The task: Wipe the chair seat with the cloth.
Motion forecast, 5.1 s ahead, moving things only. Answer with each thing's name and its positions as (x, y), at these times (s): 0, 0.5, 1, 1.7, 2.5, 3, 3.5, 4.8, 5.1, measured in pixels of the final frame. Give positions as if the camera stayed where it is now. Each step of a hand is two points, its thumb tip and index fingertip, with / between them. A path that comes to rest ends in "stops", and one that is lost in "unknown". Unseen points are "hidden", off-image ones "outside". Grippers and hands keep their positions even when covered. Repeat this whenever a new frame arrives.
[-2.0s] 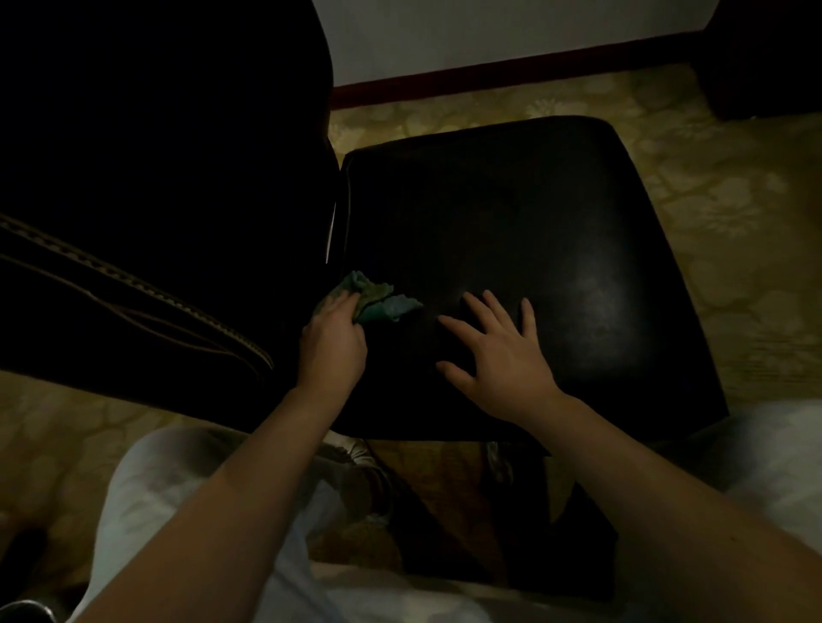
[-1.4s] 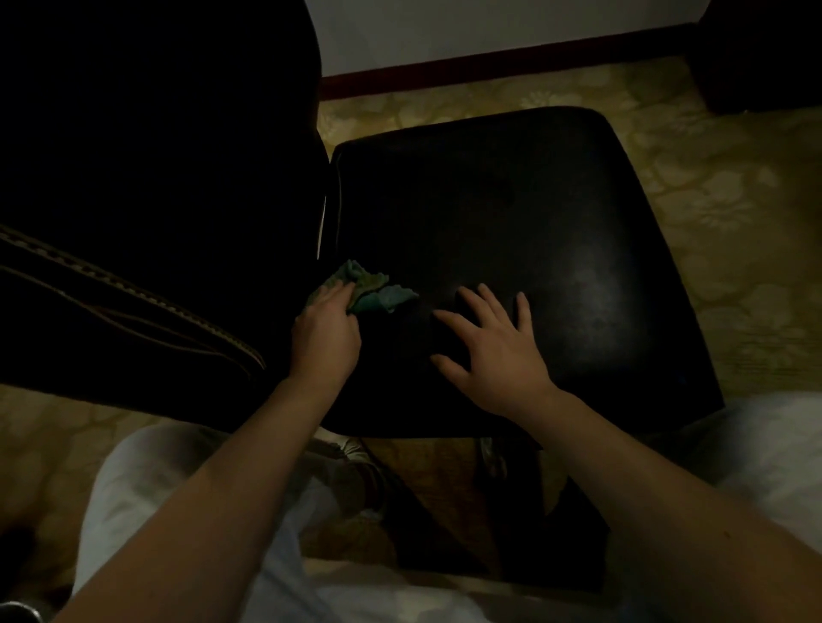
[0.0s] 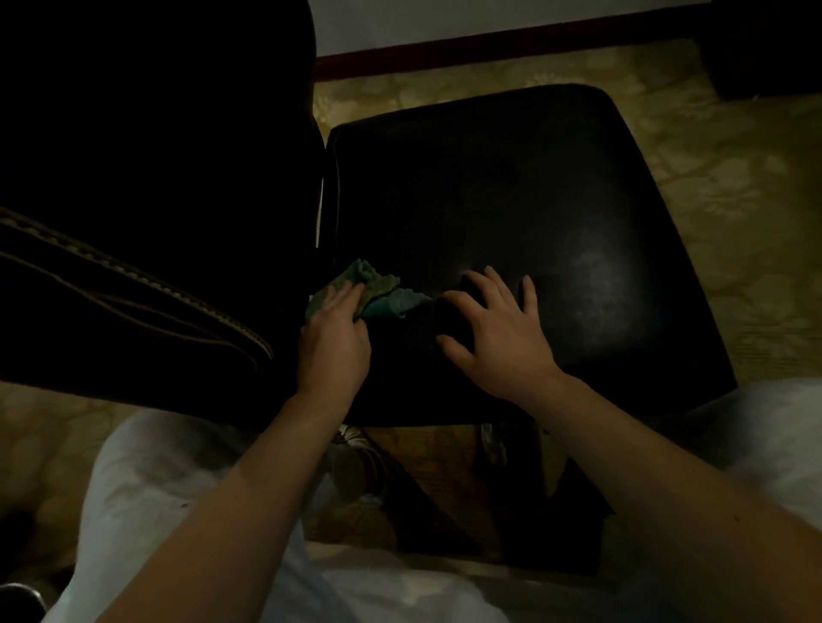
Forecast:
green cloth: (372, 292) (373, 274) (377, 266) (374, 255) (361, 270) (361, 246) (364, 264) (365, 235) (367, 226)
black leather swivel chair: (363, 217) (363, 217) (363, 217) (363, 217) (363, 217) (363, 217) (363, 217) (377, 189) (378, 181)
left hand: (353, 317)/(354, 280) (352, 298)/(353, 265) (354, 288)/(356, 254) (353, 274)/(356, 236) (333, 292)/(336, 257) (330, 266)/(340, 245) (338, 288)/(345, 251) (336, 255)/(342, 222) (338, 241)/(351, 211)
right hand: (439, 333)/(442, 289) (437, 333)/(441, 291) (431, 331)/(434, 276) (421, 323)/(416, 261) (422, 314)/(412, 256) (420, 315)/(410, 258) (418, 311)/(408, 255) (418, 303)/(411, 244) (421, 285)/(414, 228)

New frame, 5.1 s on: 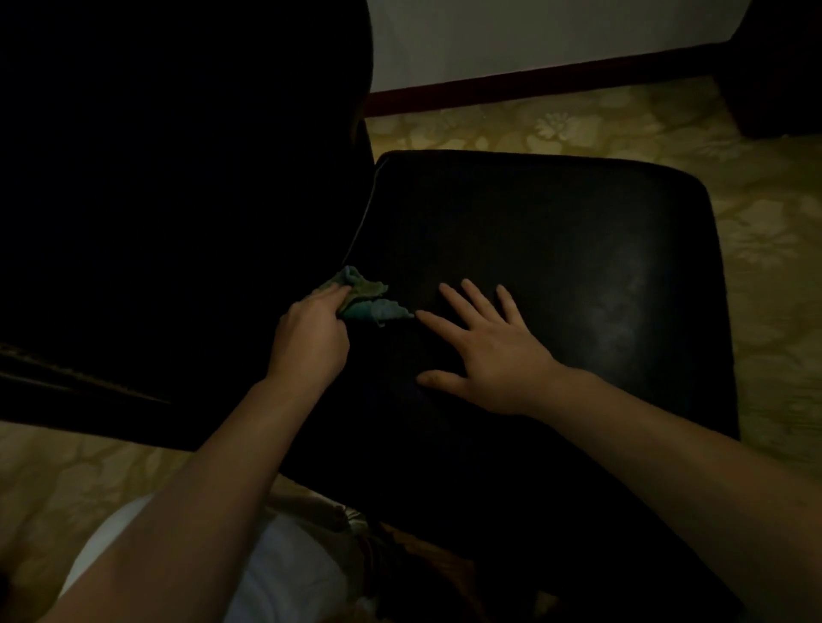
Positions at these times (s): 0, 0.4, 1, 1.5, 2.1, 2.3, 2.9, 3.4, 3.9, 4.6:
green cloth: (362, 298) (362, 292) (369, 273) (374, 265) (380, 256) (379, 255) (379, 254) (380, 252) (379, 247) (388, 234)
black leather swivel chair: (378, 244) (372, 236) (373, 216) (382, 202) (382, 202) (382, 202) (382, 202) (382, 202) (382, 202) (388, 191)
left hand: (329, 317)/(345, 281) (331, 307)/(340, 269) (337, 287)/(352, 252) (343, 275)/(358, 243) (349, 266)/(366, 238) (350, 265)/(364, 234) (363, 267)/(363, 239) (374, 262)/(368, 240) (371, 256)/(369, 232) (371, 241)/(383, 225)
right hand: (422, 374)/(415, 304) (413, 366)/(407, 287) (413, 337)/(413, 260) (415, 338)/(413, 262) (421, 329)/(415, 263) (422, 328)/(415, 262) (423, 310)/(427, 246) stops

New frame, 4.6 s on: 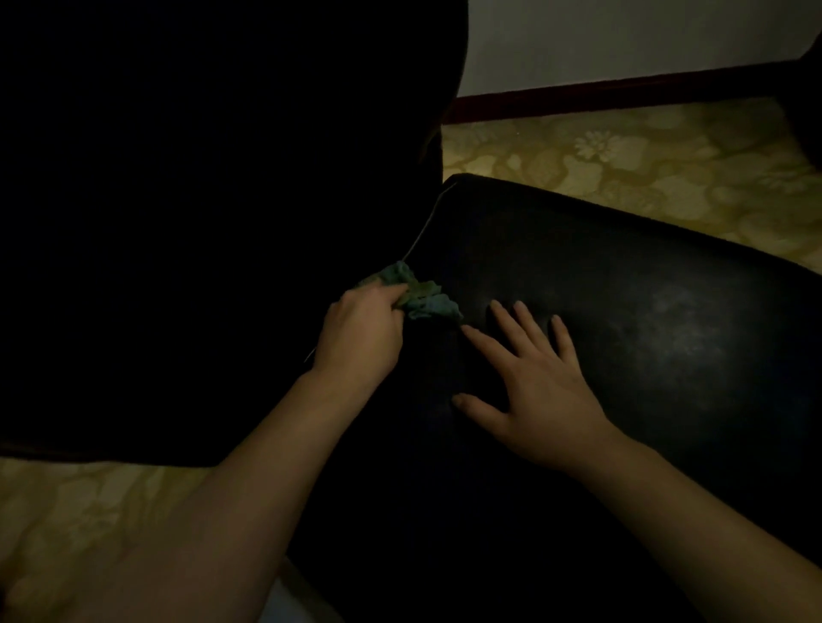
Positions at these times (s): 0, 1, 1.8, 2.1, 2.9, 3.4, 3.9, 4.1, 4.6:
green cloth: (414, 293) (422, 280) (428, 272) (430, 269) (442, 256) (453, 243) (458, 244) (461, 240) (467, 238)
black leather swivel chair: (417, 253) (414, 235) (452, 300) stops
left hand: (393, 302)/(408, 281) (401, 292)/(414, 262) (407, 275)/(418, 254) (409, 274)/(417, 250) (423, 265)/(434, 242) (432, 251)/(448, 232) (433, 249)/(458, 236) (436, 249)/(459, 233) (435, 240)/(460, 227)
right hand: (452, 394)/(461, 314) (468, 353)/(477, 290) (485, 337)/(499, 274) (483, 337)/(498, 273) (489, 348)/(498, 282) (483, 342)/(500, 279) stops

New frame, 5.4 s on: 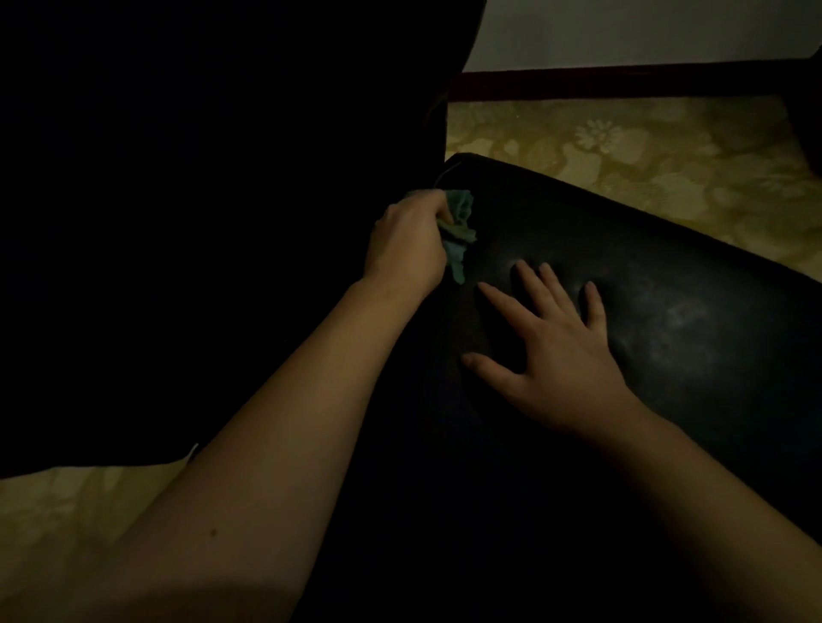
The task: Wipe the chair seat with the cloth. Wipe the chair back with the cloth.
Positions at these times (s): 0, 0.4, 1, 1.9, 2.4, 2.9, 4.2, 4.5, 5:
green cloth: (455, 229) (461, 208) (471, 199) (481, 207) (496, 217) (508, 198) (416, 618) outside outside
black leather swivel chair: (430, 315) (430, 315) (430, 315) (430, 315) (430, 315) (430, 315) (312, 431) (292, 436) outside
left hand: (415, 224)/(438, 206) (424, 206)/(445, 186) (437, 196)/(459, 181) (447, 205)/(470, 189) (465, 219)/(488, 199) (474, 202)/(499, 179) outside outside outside
right hand: (468, 350)/(480, 272) (467, 355)/(478, 273) (471, 348)/(479, 273) (473, 341)/(479, 268) (479, 334)/(481, 270) (515, 289)/(505, 269) outside/(435, 600) outside outside

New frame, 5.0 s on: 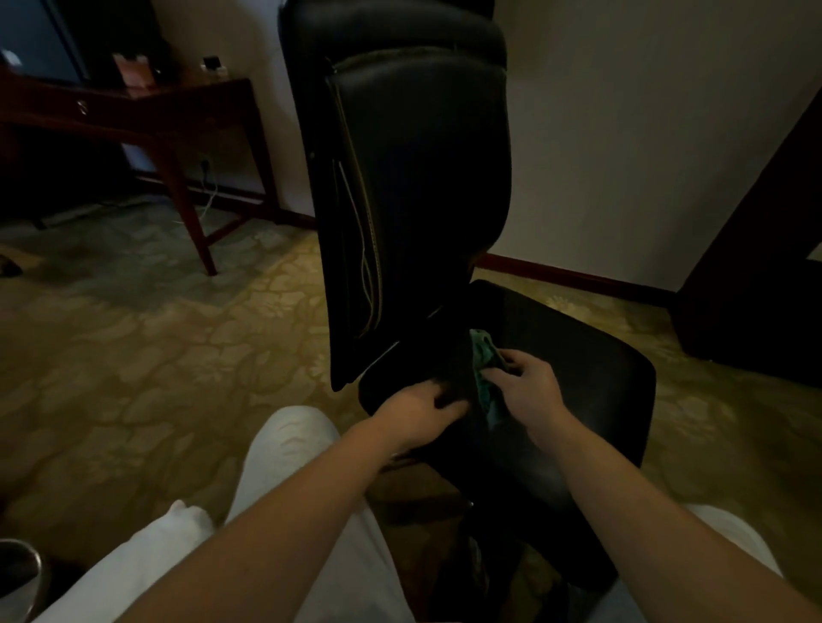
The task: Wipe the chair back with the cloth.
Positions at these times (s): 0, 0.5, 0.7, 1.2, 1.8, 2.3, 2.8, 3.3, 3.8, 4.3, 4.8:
green cloth: (487, 372) (485, 291) (477, 274) (436, 197) (346, 113) (369, 149) (366, 158) (365, 151) (365, 160) (364, 153) (364, 149)
black leather swivel chair: (443, 321) (432, 290) (433, 277) (419, 248) (398, 228) (397, 227) (394, 234) (393, 241) (392, 248) (397, 244) (400, 248)
left hand: (469, 401)/(449, 380) (306, 142)/(273, 118) (321, 149)/(318, 147) (299, 29)/(319, 52) (299, 39)/(322, 62) (304, 40)/(326, 60) (307, 49)/(326, 70) (309, 88)/(327, 103) stops
right hand: (486, 366)/(487, 348) (484, 281)/(483, 265) (473, 264)/(475, 246) (433, 190)/(429, 147) (362, 143)/(342, 74) (387, 180)/(359, 127) (380, 188)/(354, 132) (377, 182)/(355, 126) (379, 188)/(354, 137) (379, 177)/(356, 133) (377, 169)/(357, 130)

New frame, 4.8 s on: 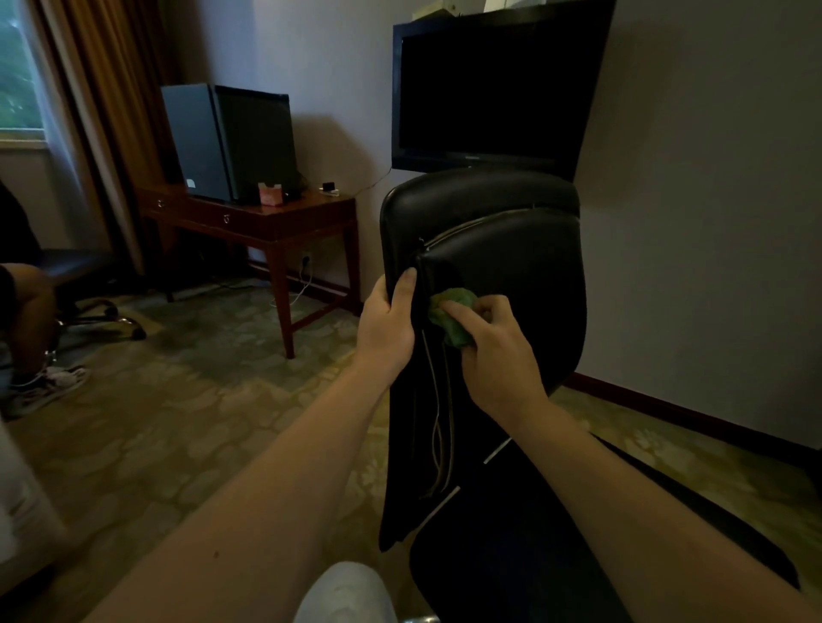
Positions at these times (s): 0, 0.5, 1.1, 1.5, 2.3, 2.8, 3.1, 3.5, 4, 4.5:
green cloth: (452, 315) (454, 314) (457, 323) (457, 314) (453, 315) (457, 320) (469, 361) (464, 358) (457, 355) (462, 346)
black leather swivel chair: (480, 430) (481, 431) (478, 435) (482, 433) (478, 431) (481, 436) (476, 441) (473, 443) (477, 449) (481, 450)
right hand: (463, 335)/(448, 298) (468, 338)/(451, 302) (467, 350)/(452, 311) (468, 337)/(456, 301) (463, 339)/(446, 304) (473, 346)/(452, 307) (479, 385)/(459, 350) (476, 383)/(456, 349) (466, 381)/(448, 347) (476, 373)/(456, 337)

